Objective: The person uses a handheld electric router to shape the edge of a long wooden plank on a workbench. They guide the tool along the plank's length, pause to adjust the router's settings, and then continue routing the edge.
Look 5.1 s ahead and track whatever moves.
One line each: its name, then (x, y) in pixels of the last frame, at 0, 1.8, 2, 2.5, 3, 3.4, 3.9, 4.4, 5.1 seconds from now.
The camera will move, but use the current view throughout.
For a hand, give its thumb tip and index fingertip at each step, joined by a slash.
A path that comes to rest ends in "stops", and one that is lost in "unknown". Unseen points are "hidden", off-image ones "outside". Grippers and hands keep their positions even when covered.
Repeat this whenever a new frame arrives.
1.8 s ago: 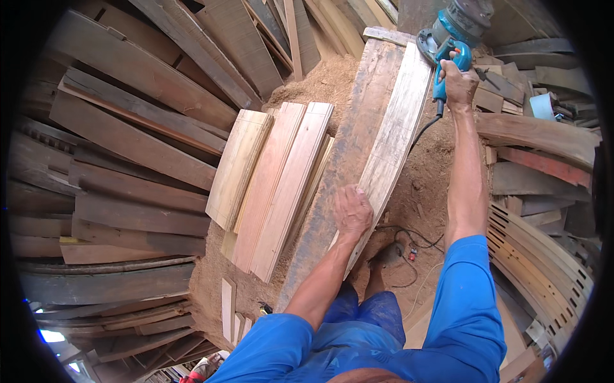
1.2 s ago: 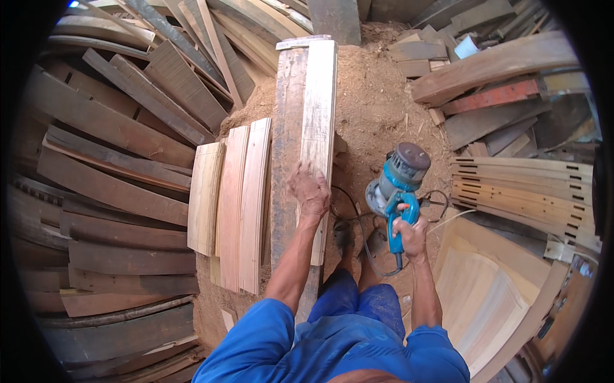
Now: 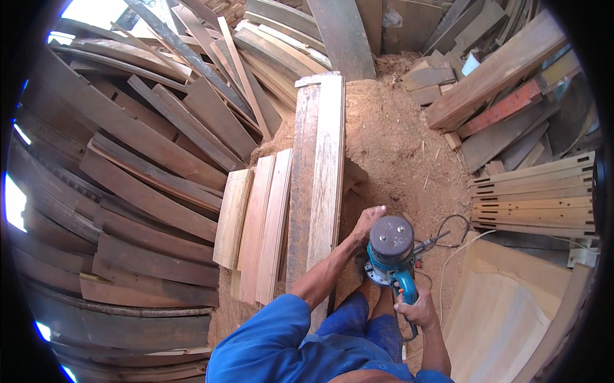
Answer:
teal electric router: (390, 254) (434, 233) (437, 235) (429, 246) (431, 254) (434, 261) (427, 263) (422, 258) (422, 260)
long pale wooden plank: (326, 177) (321, 181) (320, 200) (320, 198) (314, 183) (309, 212) (305, 210) (304, 214) (301, 214)
left hand: (384, 204)/(382, 219) (328, 234)/(308, 205) (330, 232)/(309, 199) (331, 230)/(310, 197) (279, 231)/(279, 218) (277, 204)/(261, 200) (329, 220)/(289, 215) (310, 248)/(289, 232) (300, 250)/(284, 236)
right hand: (397, 306)/(398, 288) (441, 235)/(439, 238) (444, 235)/(442, 238) (439, 245)/(437, 249) (441, 255)/(437, 257) (444, 264)/(441, 267) (437, 265)/(434, 268) (431, 260)/(429, 262) (433, 260)/(430, 265)

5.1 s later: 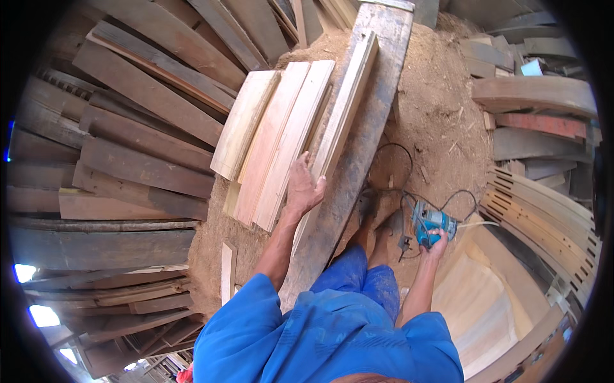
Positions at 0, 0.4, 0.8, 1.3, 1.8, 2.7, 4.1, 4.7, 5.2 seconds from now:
teal electric router: (433, 223) (435, 222) (438, 226) (437, 234) (437, 230) (454, 248) (338, 331) (327, 333) (338, 332)
long pale wooden plank: (334, 134) (329, 142) (334, 126) (329, 139) (363, 104) (368, 115) stops
left hand: (320, 175)/(306, 154) (368, 236)/(367, 234) (323, 182)/(304, 162) (332, 187)/(319, 155) (367, 136)/(360, 107) (429, 243)/(432, 247) (331, 331)/(345, 320) (318, 346)/(336, 332) (332, 343)/(349, 331)
right hand: (442, 227)/(438, 231) (442, 227)/(441, 230) (446, 233)/(443, 236) (444, 238)/(441, 240) (443, 236)/(441, 238) (447, 275)/(453, 267) (370, 358)/(362, 347) (358, 358)/(357, 347) (352, 351)/(365, 346)

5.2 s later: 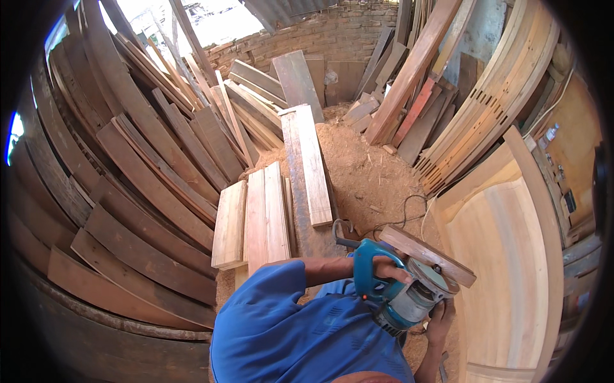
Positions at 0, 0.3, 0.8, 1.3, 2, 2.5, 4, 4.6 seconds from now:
teal electric router: (408, 292) (413, 292) (415, 298) (410, 288) (413, 306) (406, 298) (412, 281) (408, 282)
left hand: (409, 281)/(412, 275) (414, 283)/(422, 266) (420, 301)/(429, 286) (417, 287)/(429, 261) (415, 313)/(420, 308) (411, 297)/(413, 290) (412, 279)/(407, 266) (406, 279)/(403, 264)
right hand: (437, 304)/(441, 292) (429, 313)/(439, 298) (420, 312)/(433, 292) (424, 315)/(438, 297) (421, 315)/(430, 299) (420, 316)/(435, 293) (424, 305)/(434, 289) (428, 303)/(436, 285)

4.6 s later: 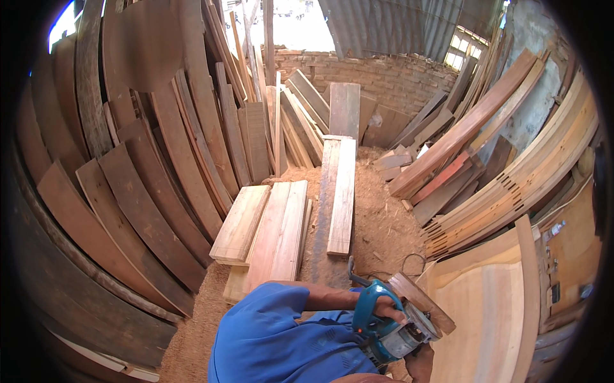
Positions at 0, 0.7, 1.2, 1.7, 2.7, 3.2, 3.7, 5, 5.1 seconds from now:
teal electric router: (398, 327) (388, 329) (386, 333) (394, 335) (395, 335) (389, 346) (387, 351) (393, 324) (390, 318)
left hand: (402, 323)/(399, 310) (401, 324)/(408, 314) (394, 316)/(399, 309) (399, 325)/(408, 310) (404, 323)/(413, 312) (392, 341)/(407, 332) (385, 349)/(395, 338) (396, 307)/(396, 313) (394, 300)/(397, 308)
right hand: (408, 351)/(419, 337) (422, 344)/(414, 341) (419, 342)/(407, 343) (442, 339)/(451, 332) (425, 364)/(437, 353) (393, 362)/(413, 349) (391, 364)/(414, 349) (376, 369)/(376, 367) (374, 370)/(374, 370)

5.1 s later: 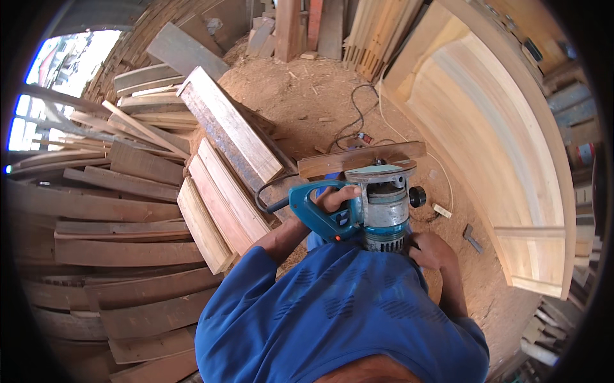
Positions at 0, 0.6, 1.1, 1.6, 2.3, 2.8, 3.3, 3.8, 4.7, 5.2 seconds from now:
teal electric router: (376, 203) (366, 132) (364, 111) (340, 107) (237, 45) (216, 56) (211, 61) (208, 60) (208, 58) (221, 71)
long pale wooden plank: (236, 123) (236, 123) (236, 123) (236, 117) (237, 104) (237, 99) (233, 100) stops
left hand: (363, 186)/(377, 182) (358, 128)/(364, 132) (381, 145)/(380, 145) (259, 133)/(231, 137) (249, 126)/(234, 125) (253, 124)/(238, 123) stops
right hand: (410, 251)/(412, 247) (369, 155)/(360, 154) (373, 110)/(373, 112) (349, 106)/(349, 104) (254, 56)/(253, 53) (227, 74)/(228, 68) (224, 82)/(223, 75) (221, 76)/(220, 71) (224, 76)/(223, 70) (236, 97)/(235, 88)

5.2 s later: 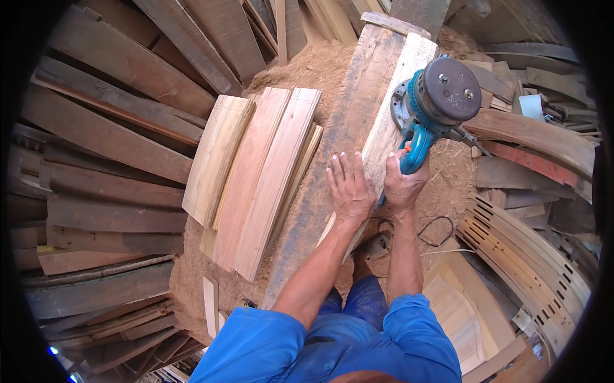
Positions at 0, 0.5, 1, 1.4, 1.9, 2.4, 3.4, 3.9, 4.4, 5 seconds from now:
teal electric router: (432, 101) (441, 76) (450, 36) (448, 50) (405, 168) (422, 127) (428, 123) (389, 201) (409, 164) (439, 78)
long pale wooden plank: (382, 139) (384, 139) (390, 136) (385, 140) (375, 155) (373, 160) (373, 162) (374, 161) (373, 165) (372, 170)
left hand: (369, 176)/(355, 153) (370, 177)/(356, 153) (369, 178)/(356, 155) (367, 176)/(353, 153) (357, 181)/(346, 161) (338, 221)/(330, 203) stops
right hand: (394, 155)/(408, 145) (413, 117)/(424, 108) (430, 69)/(438, 61) (426, 87)/(434, 78) (367, 215)/(382, 202) (384, 174)/(396, 165) (395, 171)/(406, 160) (346, 248)/(358, 240) (365, 214)/(379, 204) (413, 116)/(425, 102)

